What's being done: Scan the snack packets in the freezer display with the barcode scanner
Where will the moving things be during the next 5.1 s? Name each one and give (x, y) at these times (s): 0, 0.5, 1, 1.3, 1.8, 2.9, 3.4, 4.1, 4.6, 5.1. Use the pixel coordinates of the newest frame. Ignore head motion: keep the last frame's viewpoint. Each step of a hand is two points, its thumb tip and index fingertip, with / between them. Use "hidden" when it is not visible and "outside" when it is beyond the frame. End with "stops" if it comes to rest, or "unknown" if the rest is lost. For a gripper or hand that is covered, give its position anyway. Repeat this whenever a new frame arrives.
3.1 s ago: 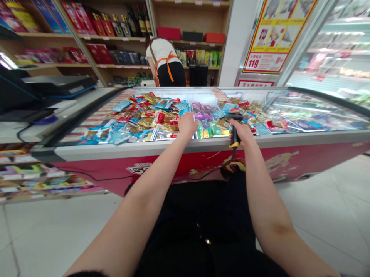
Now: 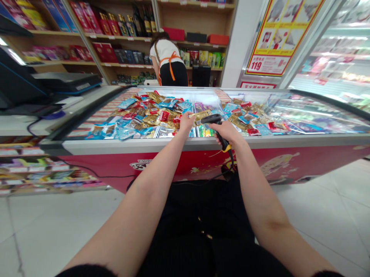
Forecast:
black and yellow barcode scanner: (219, 129) (219, 128) (220, 128) (219, 128) (219, 128) (230, 127) (236, 126) (227, 126) (214, 119) (211, 116)
gold snack packet: (200, 117) (200, 117) (201, 117) (201, 116) (201, 116) (167, 125) stops
light blue snack packet: (230, 107) (230, 107) (230, 107) (230, 107) (230, 107) (230, 107) (230, 107) (209, 114) (190, 111) (192, 114)
left hand: (194, 118)/(193, 116) (194, 118)/(194, 116) (194, 119)/(194, 115) (194, 119)/(194, 115) (194, 119)/(194, 115) (191, 114)/(191, 110) (218, 116)/(218, 113) (204, 121)/(203, 116) (195, 119)/(194, 119) (195, 118)/(194, 120)
right hand: (210, 126)/(214, 132) (208, 127)/(213, 132) (209, 125)/(214, 131) (209, 125)/(215, 130) (207, 126)/(214, 132) (225, 120)/(227, 124) (232, 120)/(233, 124) (222, 120)/(223, 124) (212, 111)/(210, 116) (209, 104)/(206, 113)

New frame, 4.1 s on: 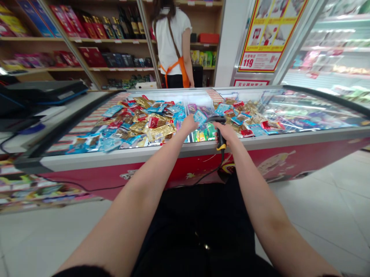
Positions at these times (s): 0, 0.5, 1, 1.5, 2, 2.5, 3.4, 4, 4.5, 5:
black and yellow barcode scanner: (219, 129) (205, 123) (201, 120) (202, 120) (202, 119) (202, 120) (205, 120) (223, 120) (240, 117) (279, 118)
light blue snack packet: (200, 118) (179, 116) (182, 119) (182, 117) (182, 116) (182, 117) (182, 118) (161, 121) (157, 122) (157, 122)
bunch of red, gold and blue snack packets: (242, 119) (242, 119) (242, 119) (242, 119) (242, 119) (242, 119) (242, 119) (242, 119) (242, 119) (240, 110)
left hand: (197, 125)/(196, 119) (186, 123)/(185, 123) (186, 122)/(185, 125) (185, 123)/(185, 125) (185, 123)/(184, 126) (185, 123)/(184, 125) (183, 122)/(183, 122) (157, 115)/(152, 107) (202, 120)/(202, 112) (250, 131)/(250, 120)
right hand: (214, 123)/(216, 127) (202, 115)/(201, 121) (199, 108)/(196, 118) (199, 109)/(196, 118) (201, 108)/(198, 117) (200, 108)/(197, 117) (204, 108)/(201, 118) (222, 112)/(220, 119) (243, 107)/(236, 115) (282, 113)/(275, 114)

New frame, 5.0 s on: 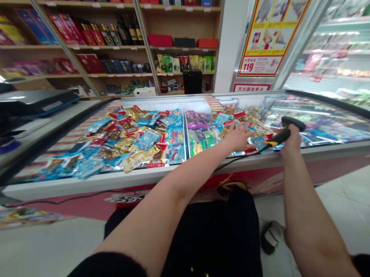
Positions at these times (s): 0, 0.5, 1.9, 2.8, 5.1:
black and yellow barcode scanner: (287, 132) (259, 128) (249, 122) (262, 122) (200, 136)
bunch of red, gold and blue snack packets: (242, 126) (229, 127) (223, 134) (221, 141) (223, 134)
light blue snack packet: hidden hidden hidden (255, 120) (175, 119)
left hand: (254, 146)/(253, 134) (234, 144)/(233, 134) (245, 116)/(241, 118) (246, 128)/(252, 120) (175, 123)/(173, 123)
right hand: (290, 126)/(282, 127) (260, 119)/(258, 124) (252, 113)/(248, 118) (269, 113)/(265, 119) (196, 126)/(197, 133)

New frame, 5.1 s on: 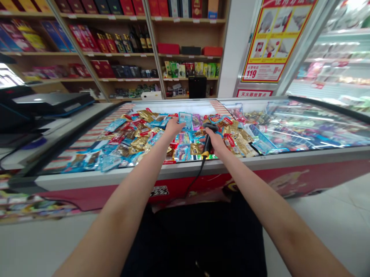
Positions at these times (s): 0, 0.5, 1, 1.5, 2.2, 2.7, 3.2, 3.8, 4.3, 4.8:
black and yellow barcode scanner: (208, 137) (201, 134) (192, 138) (191, 139) (193, 139) (195, 138) (203, 139) (211, 144) (200, 145) (200, 146)
light blue snack packet: (185, 121) (173, 139) (168, 148) (171, 148) (170, 150) (153, 148) (144, 159) stops
gold snack packet: hidden hidden hidden hidden hidden hidden hidden (199, 146) (181, 139) (177, 137)
left hand: (185, 125)/(183, 125) (179, 140)/(180, 140) (176, 139)/(176, 143) (178, 139)/(178, 140) (177, 139)/(177, 138) (159, 138)/(153, 129) (182, 142)/(180, 138) (199, 149)/(192, 140) (176, 141)/(174, 136) (170, 140)/(168, 128)
right hand: (205, 128)/(206, 134) (195, 127)/(197, 132) (186, 130)/(187, 137) (185, 131)/(186, 138) (186, 131)/(187, 138) (188, 130)/(190, 137) (196, 131)/(197, 137) (206, 137)/(207, 142) (195, 140)/(197, 145) (193, 141)/(195, 146)

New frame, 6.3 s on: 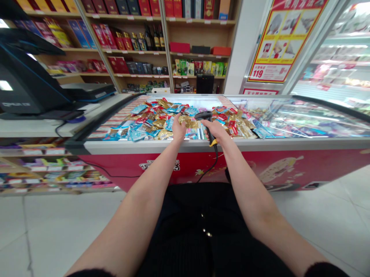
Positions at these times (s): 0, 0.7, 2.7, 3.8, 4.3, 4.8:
black and yellow barcode scanner: (208, 125) (208, 125) (212, 121) (225, 125) (222, 126) (217, 124)
gold snack packet: (189, 122) (189, 122) hidden (166, 124) stops
blue snack packet with clear window: hidden hidden hidden (194, 113) (193, 111) (187, 111)
right hand: (201, 121)/(205, 127) (201, 121)/(204, 126) (206, 113)/(208, 120) (220, 118)/(222, 124) (217, 119)/(218, 125) unknown

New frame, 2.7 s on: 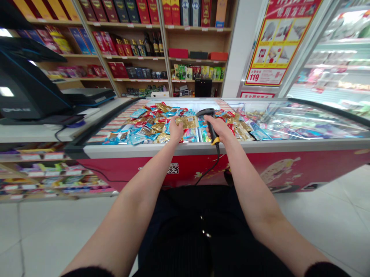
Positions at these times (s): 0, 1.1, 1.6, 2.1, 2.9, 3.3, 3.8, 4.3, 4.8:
black and yellow barcode scanner: (210, 124) (223, 128) (220, 129) (215, 127) (207, 125) (208, 124) (214, 124) (218, 125) (218, 127)
blue snack packet with clear window: hidden (193, 116) (192, 115) (185, 115) (184, 124) (180, 122) (162, 123) stops
right hand: (204, 116)/(206, 123) (218, 122)/(219, 127) (215, 123)/(216, 128) unknown

